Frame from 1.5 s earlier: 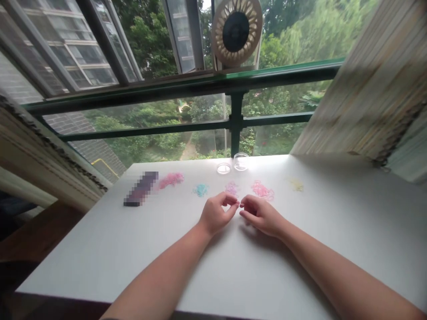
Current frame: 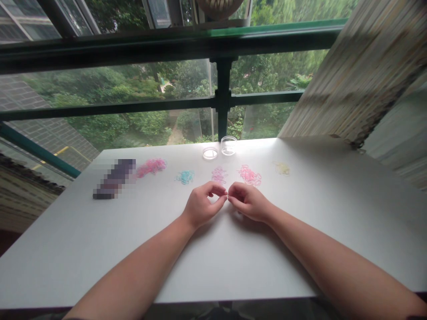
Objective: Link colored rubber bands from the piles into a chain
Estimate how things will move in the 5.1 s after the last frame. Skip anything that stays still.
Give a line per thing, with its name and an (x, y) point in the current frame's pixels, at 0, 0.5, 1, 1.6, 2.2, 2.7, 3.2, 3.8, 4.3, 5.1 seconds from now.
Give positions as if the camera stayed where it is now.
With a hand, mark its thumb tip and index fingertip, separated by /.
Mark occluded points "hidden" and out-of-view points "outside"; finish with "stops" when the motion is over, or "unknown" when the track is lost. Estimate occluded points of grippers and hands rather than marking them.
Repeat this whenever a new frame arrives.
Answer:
small yellow rubber band: (228, 196) (228, 196) (228, 197) (229, 199) (228, 197) (228, 195) (229, 193) (230, 197) (232, 194) (288, 163)
left hand: (225, 198)/(225, 193) (225, 200)/(227, 197) (226, 199)/(228, 201) (225, 202)/(225, 202) (225, 199)/(225, 200) (223, 195)/(225, 198) (224, 195)/(224, 195) (225, 198)/(226, 200) (224, 199)/(224, 200) (219, 193)/(217, 194)
right hand: (230, 200)/(232, 201) (232, 197)/(232, 199) (231, 200)/(232, 201) (233, 202)/(234, 202) (234, 199)/(236, 201) (235, 198)/(236, 200) (236, 196)/(237, 198) (235, 199)/(236, 201) (235, 196)/(235, 197) (292, 164)/(289, 165)

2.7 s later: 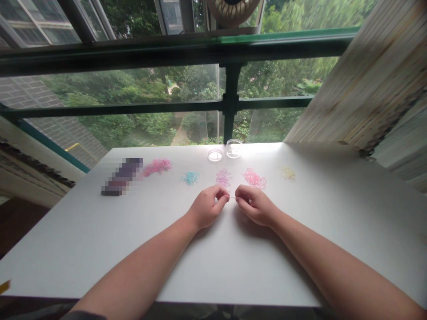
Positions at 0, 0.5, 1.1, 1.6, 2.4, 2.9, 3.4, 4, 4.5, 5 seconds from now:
small yellow rubber band: (233, 198) (233, 196) (234, 200) (236, 197) (294, 169) (290, 169) (291, 168) hidden hidden hidden
left hand: (228, 198)/(229, 200) (228, 198)/(228, 198) (229, 201)/(230, 203) (228, 201)/(229, 202) (223, 195)/(222, 196) stops
right hand: (239, 201)/(240, 204) (240, 199)/(241, 202) (239, 202)/(241, 204) (239, 199)/(240, 200) (298, 170)/(295, 170) (294, 171)/(289, 170) (300, 174)/(290, 168) (298, 175)/(288, 164) (297, 175)/(286, 160) (296, 173)/(283, 167)

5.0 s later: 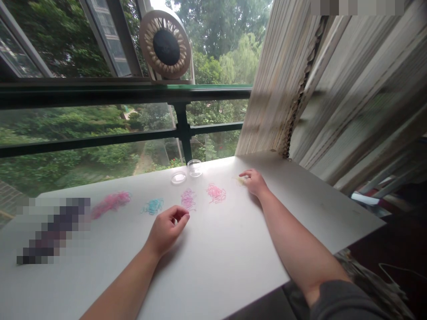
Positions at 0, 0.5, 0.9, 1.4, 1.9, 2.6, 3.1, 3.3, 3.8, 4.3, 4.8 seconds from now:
small light purple rubber band: hidden hidden hidden hidden hidden hidden (192, 210) (196, 215) (195, 217) (194, 216) (194, 222)
left hand: (189, 216)/(188, 218) (189, 216)/(188, 218) (177, 212)/(178, 213) (117, 216)/(115, 215) (115, 214)/(115, 214) (112, 213)/(114, 214) (189, 210)/(190, 212) (193, 214)/(194, 216) (191, 220)/(192, 221) (189, 221)/(191, 220) (192, 224)/(195, 227)
right hand: (249, 180)/(239, 177) (252, 173)/(246, 170) (232, 179)/(233, 183) (204, 223)/(208, 227) (203, 223)/(208, 227) (202, 220)/(207, 224) (198, 228)/(199, 230) (198, 219)/(199, 218) (200, 218)/(200, 219) (202, 218)/(200, 220) (198, 223)/(196, 225)

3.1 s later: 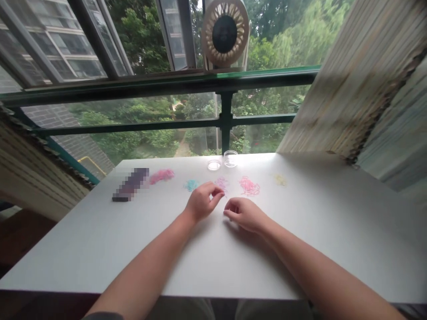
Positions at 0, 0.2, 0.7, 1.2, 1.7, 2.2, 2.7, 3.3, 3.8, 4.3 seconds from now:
small light purple rubber band: (224, 195) (227, 200) (226, 202) (225, 201) (225, 206) (224, 206) (225, 205) (225, 203) (224, 205) (219, 191)
left hand: (221, 194)/(222, 196) (225, 198)/(225, 200) (222, 203)/(223, 204) (220, 204)/(222, 203) (223, 207)/(225, 211) (222, 205)/(223, 209) (222, 206)/(223, 209) (220, 205)/(222, 205) (220, 205)/(221, 206) (217, 190)/(218, 190)
right hand: (227, 212)/(228, 214) (228, 204)/(229, 204) (231, 204)/(230, 205) (232, 204)/(231, 205) (228, 207)/(226, 209) (228, 209)/(227, 206) (229, 208)/(228, 209) (231, 208)/(229, 209) stops

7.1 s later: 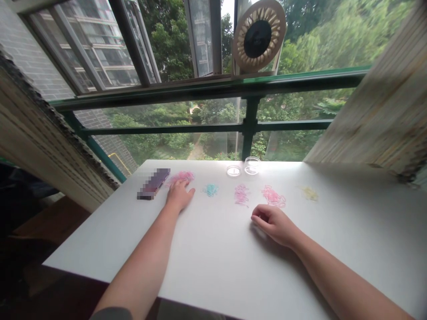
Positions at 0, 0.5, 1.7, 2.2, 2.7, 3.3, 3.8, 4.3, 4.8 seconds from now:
small light purple rubber band: hidden hidden (198, 186) (199, 185) (248, 203) (252, 208) (252, 212) stops
left hand: (193, 189)/(189, 183) (193, 188)/(188, 180) (195, 186)/(194, 186) (199, 186)/(198, 186) (247, 202)/(244, 201) (250, 212)/(250, 209) (250, 214)/(250, 209) (249, 215)/(249, 211) (248, 215)/(249, 212)
right hand: (254, 218)/(256, 223) (254, 218)/(256, 222) (254, 219)/(256, 223) (254, 219)/(255, 223) (253, 218)/(253, 219) (256, 210)/(255, 209) (255, 216)/(254, 215) (257, 216)/(257, 217) (258, 217)/(257, 218)

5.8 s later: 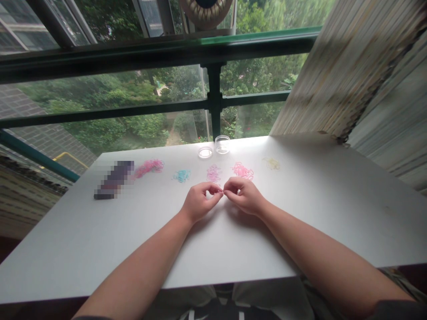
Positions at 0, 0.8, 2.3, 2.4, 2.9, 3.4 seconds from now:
small light purple rubber band: (223, 192) (222, 191) (221, 190) (221, 189) (212, 179) (210, 177)
left hand: (221, 194)/(222, 193) (218, 193)/(218, 193) (217, 190)/(218, 191) (216, 189)/(217, 189) (209, 180)/(210, 179) (206, 181)/(211, 177)

